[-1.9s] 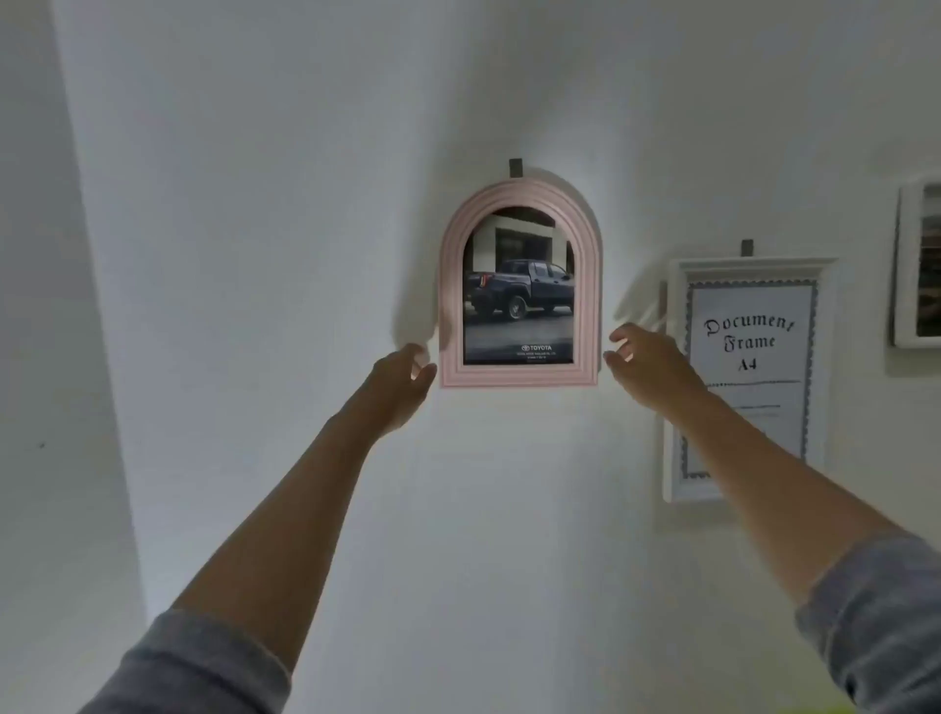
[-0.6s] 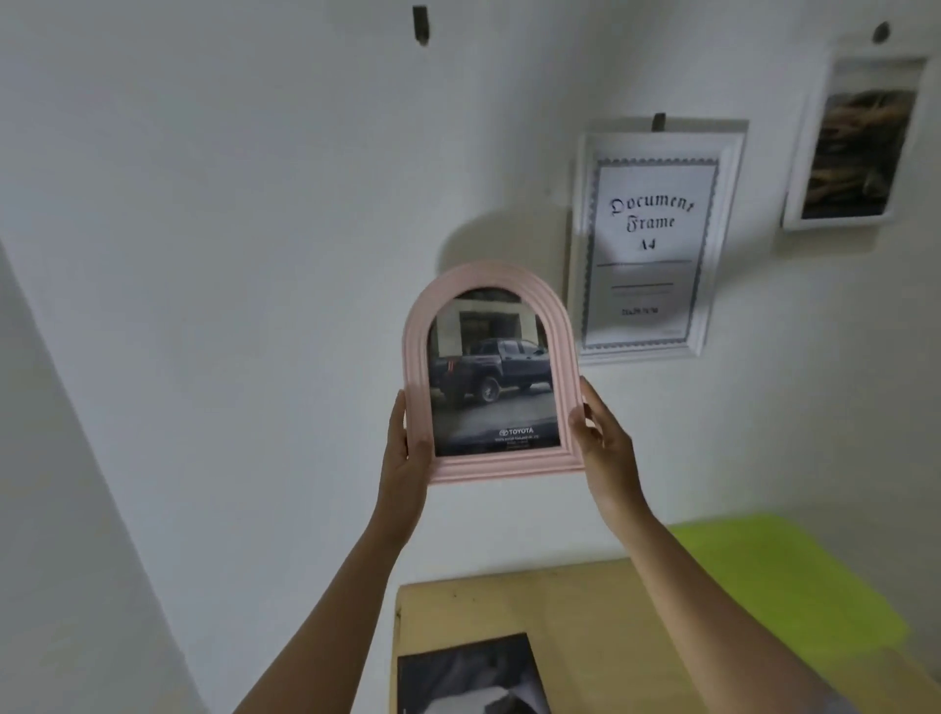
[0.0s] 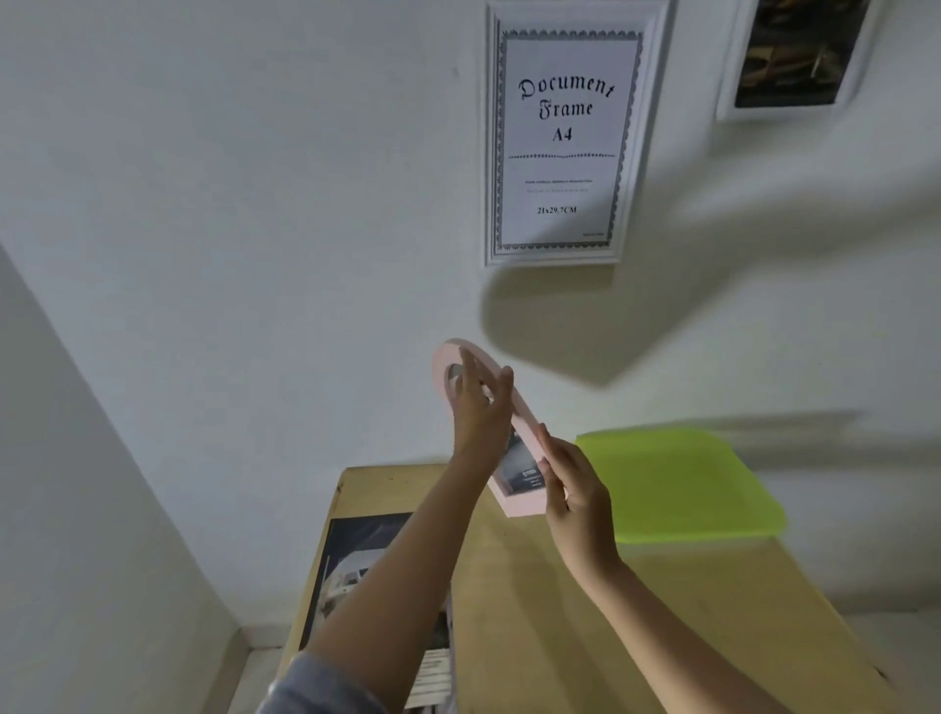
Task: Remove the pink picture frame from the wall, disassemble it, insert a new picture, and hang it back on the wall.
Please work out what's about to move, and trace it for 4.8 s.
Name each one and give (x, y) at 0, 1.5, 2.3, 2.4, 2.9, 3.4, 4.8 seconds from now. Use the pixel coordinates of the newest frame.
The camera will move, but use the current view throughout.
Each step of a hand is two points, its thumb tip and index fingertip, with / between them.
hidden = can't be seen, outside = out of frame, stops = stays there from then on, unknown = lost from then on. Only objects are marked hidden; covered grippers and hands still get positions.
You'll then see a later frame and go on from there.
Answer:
pink arched picture frame: (497, 427) (527, 633) (534, 629) (535, 627) (529, 620) stops
brown arched backing board: hidden (527, 629) (534, 625) (535, 623) (530, 629) (527, 627) (585, 656)
arched dark truck picture with stained white back: (507, 445) hidden hidden hidden hidden hidden (543, 617)
left hand: (507, 369)/(466, 345) (464, 583)/(457, 569) (508, 667)/(455, 613) (521, 706)/(457, 621) outside/(457, 627) outside/(454, 624) outside/(461, 633)
right hand: (549, 467)/(542, 422) (577, 615)/(584, 586) (566, 593)/(567, 569) (543, 573)/(541, 549) (516, 560)/(517, 536) (500, 556)/(509, 536) (627, 655)/(664, 624)

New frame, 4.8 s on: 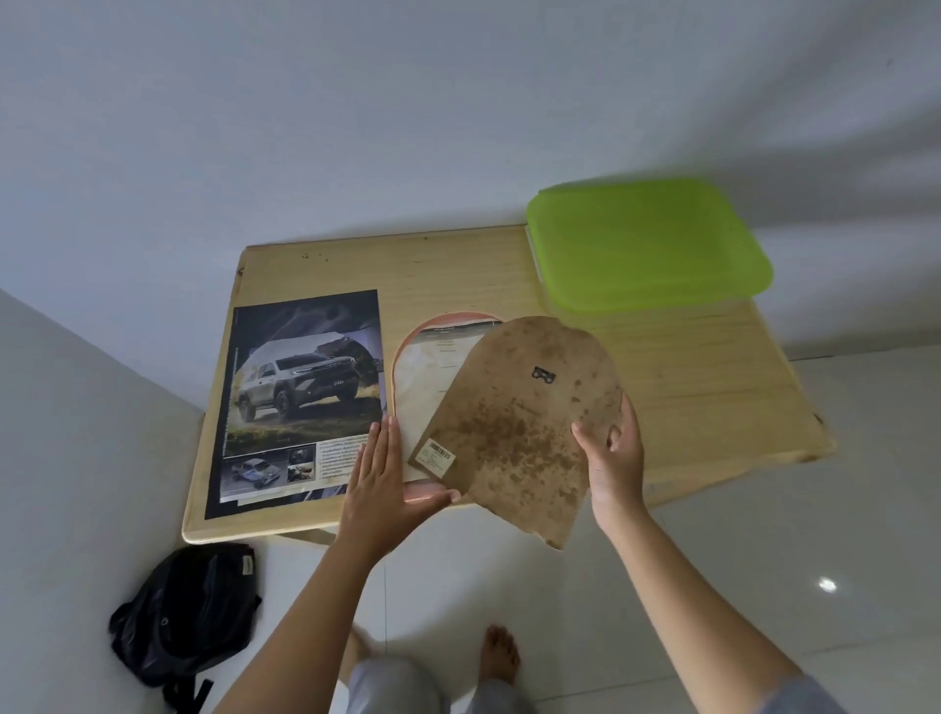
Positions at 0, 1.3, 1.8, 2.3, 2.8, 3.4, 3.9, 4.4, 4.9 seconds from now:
brown arched backing board: (523, 427) (640, 421) (630, 427) (619, 418) stops
arched dark truck picture with stained white back: (448, 395) (448, 395) (448, 395) (448, 395) (435, 407) (448, 410) (649, 416) (691, 410) (749, 396)
left hand: (459, 494)/(390, 415) (458, 497)/(392, 420) (454, 495)/(389, 415) (452, 497)/(386, 416) (444, 493)/(378, 420) (441, 492)/(377, 417) (447, 490)/(383, 429) (467, 488)/(378, 441) (480, 484)/(383, 442)
right hand: (568, 423)/(612, 391) (576, 436)/(586, 396) (572, 477)/(568, 430) (537, 450)/(539, 410) (471, 444)/(524, 408) (496, 438)/(531, 393) (705, 460)/(705, 433) (624, 442)/(634, 413) (683, 436)/(694, 418)

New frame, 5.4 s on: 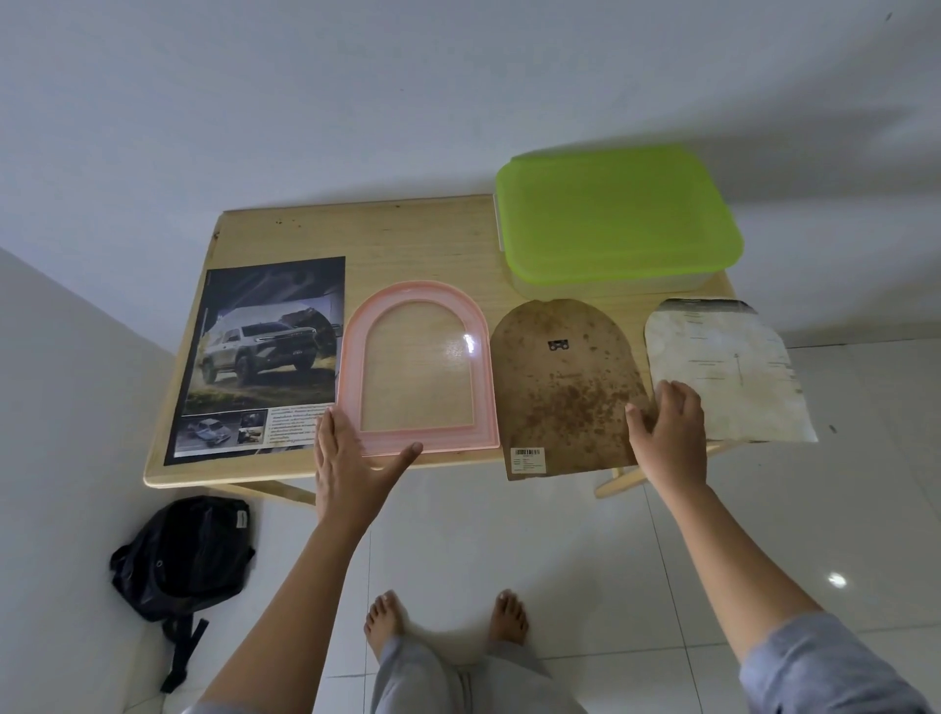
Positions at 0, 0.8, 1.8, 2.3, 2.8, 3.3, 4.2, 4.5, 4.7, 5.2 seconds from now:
arched silver truck picture: (262, 378) (262, 378) (237, 352) (291, 297) (358, 256) (426, 358) (426, 375) (428, 374) (427, 373) (412, 382)
left hand: (419, 446)/(334, 402) (241, 419)/(209, 394) (229, 396)/(222, 353) (283, 372)/(294, 338) (252, 282)/(261, 251) (338, 383)/(341, 365) (377, 404)/(349, 372) (381, 405)/(349, 372) (383, 395)/(351, 363) (581, 399)/(546, 365)
right hand: (632, 406)/(657, 393) (368, 363)/(372, 332) (295, 300)/(298, 269) (350, 257)/(365, 224) (366, 239)/(390, 200) (469, 359)/(475, 327) (452, 401)/(454, 373) (457, 398)/(462, 370) (468, 375)/(470, 344) (610, 351)/(629, 320)

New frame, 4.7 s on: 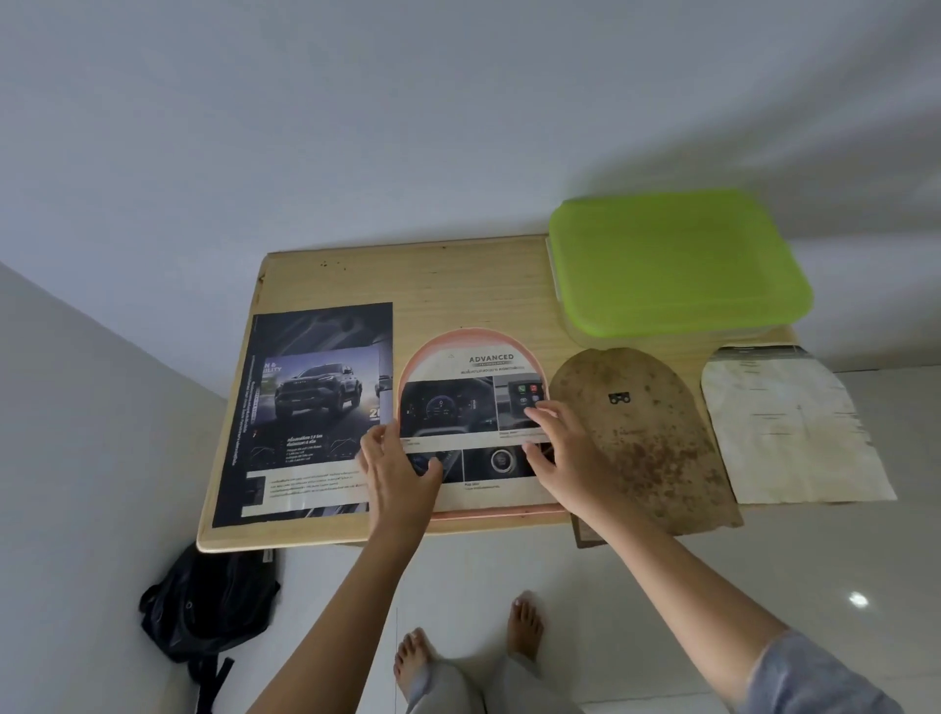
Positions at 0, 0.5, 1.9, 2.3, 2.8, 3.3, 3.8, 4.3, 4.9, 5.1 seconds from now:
brown arched backing board: (641, 445) (638, 449) (642, 460) (464, 433) (458, 437) (464, 426) (462, 419) (462, 415) stops
arched silver truck picture: (475, 427) (458, 435) (458, 435) hidden hidden hidden hidden hidden hidden hidden
left hand: (436, 456)/(401, 422) (647, 465)/(601, 422) (619, 463)/(554, 394) (441, 436)/(392, 396) (407, 443)/(381, 407) (417, 436)/(388, 396) (410, 445)/(384, 403) (408, 438)/(382, 404) (432, 458)/(386, 404) (427, 461)/(385, 406)
right hand: (526, 438)/(526, 404) (669, 409)/(686, 375) (708, 426)/(717, 390) (516, 399)/(530, 387) (508, 432)/(528, 395) (518, 424)/(531, 389) (501, 446)/(535, 397) (486, 453)/(536, 389) (487, 482)/(537, 394) (488, 482)/(537, 394)

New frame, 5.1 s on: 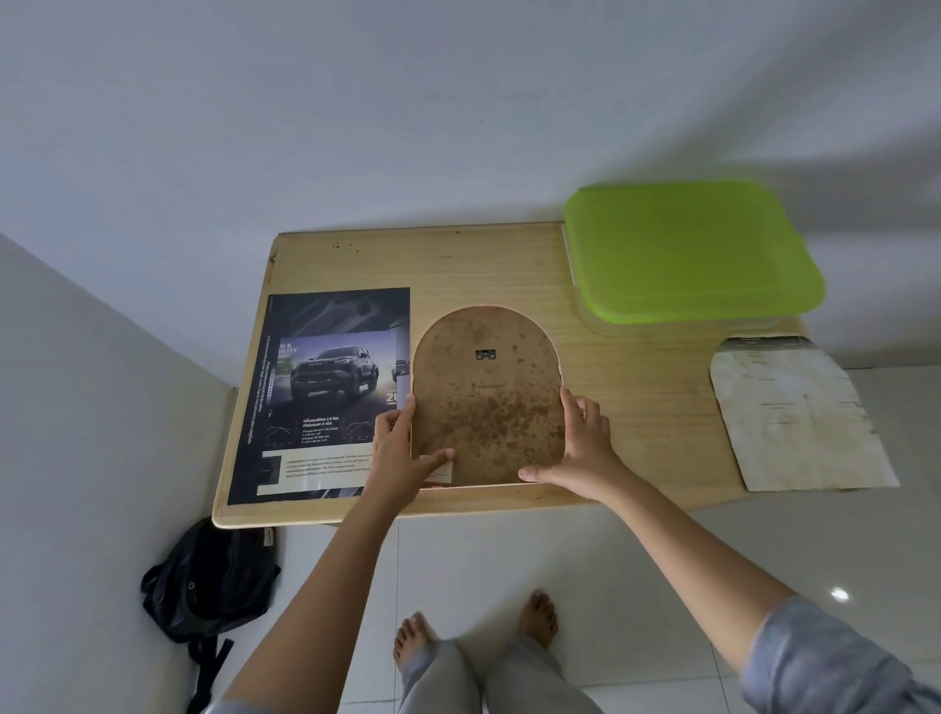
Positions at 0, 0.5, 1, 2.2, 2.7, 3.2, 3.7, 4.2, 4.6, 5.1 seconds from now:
pink arched picture frame: (488, 399) (488, 399) (488, 399) (504, 407) (516, 375) (473, 332) (302, 339) (219, 266) outside hidden
brown arched backing board: (488, 399) (489, 398) (487, 394) (504, 407) (515, 375) (469, 360) hidden hidden hidden hidden
arched silver truck picture: hidden hidden hidden hidden hidden hidden hidden (180, 249) outside hidden
left hand: (455, 448)/(412, 392) (451, 453)/(418, 397) (473, 384)/(449, 343) (483, 422)/(448, 386) (501, 384)/(478, 343) (499, 216)/(443, 163) (230, 266)/(225, 231) (9, 182)/(11, 157) outside unknown
right hand: (517, 469)/(565, 384) (520, 463)/(561, 385) (491, 376)/(511, 336) (560, 421)/(556, 388) (584, 366)/(596, 331) (508, 363)/(509, 293) (267, 433)/(271, 368) (327, 247)/(342, 205) outside unknown

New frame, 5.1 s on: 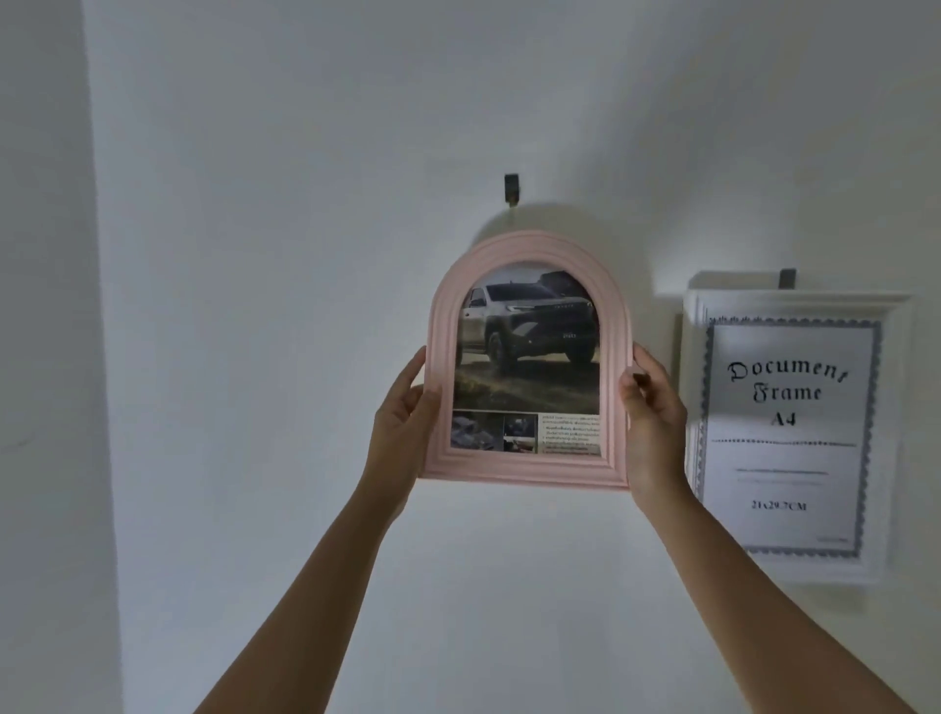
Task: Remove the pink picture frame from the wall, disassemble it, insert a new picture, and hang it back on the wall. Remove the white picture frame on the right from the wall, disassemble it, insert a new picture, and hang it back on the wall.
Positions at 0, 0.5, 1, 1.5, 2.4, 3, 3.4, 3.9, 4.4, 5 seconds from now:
pink arched picture frame: (528, 361) (517, 302) (518, 318) (514, 314) (514, 312) (500, 318) stops
arched silver truck picture: (526, 359) (513, 300) (515, 316) stops
left hand: (438, 382)/(436, 345) (423, 320)/(420, 287) (427, 337)/(421, 307) (427, 352)/(421, 327) (431, 385)/(415, 356) (501, 333)/(490, 303) (880, 325)/(859, 284) outside outside (924, 601)/(860, 526)
right hand: (619, 376)/(633, 341) (605, 309)/(611, 279) (603, 326)/(606, 298) (591, 347)/(602, 317) (590, 384)/(599, 357) (697, 341)/(698, 315) outside outside outside outside

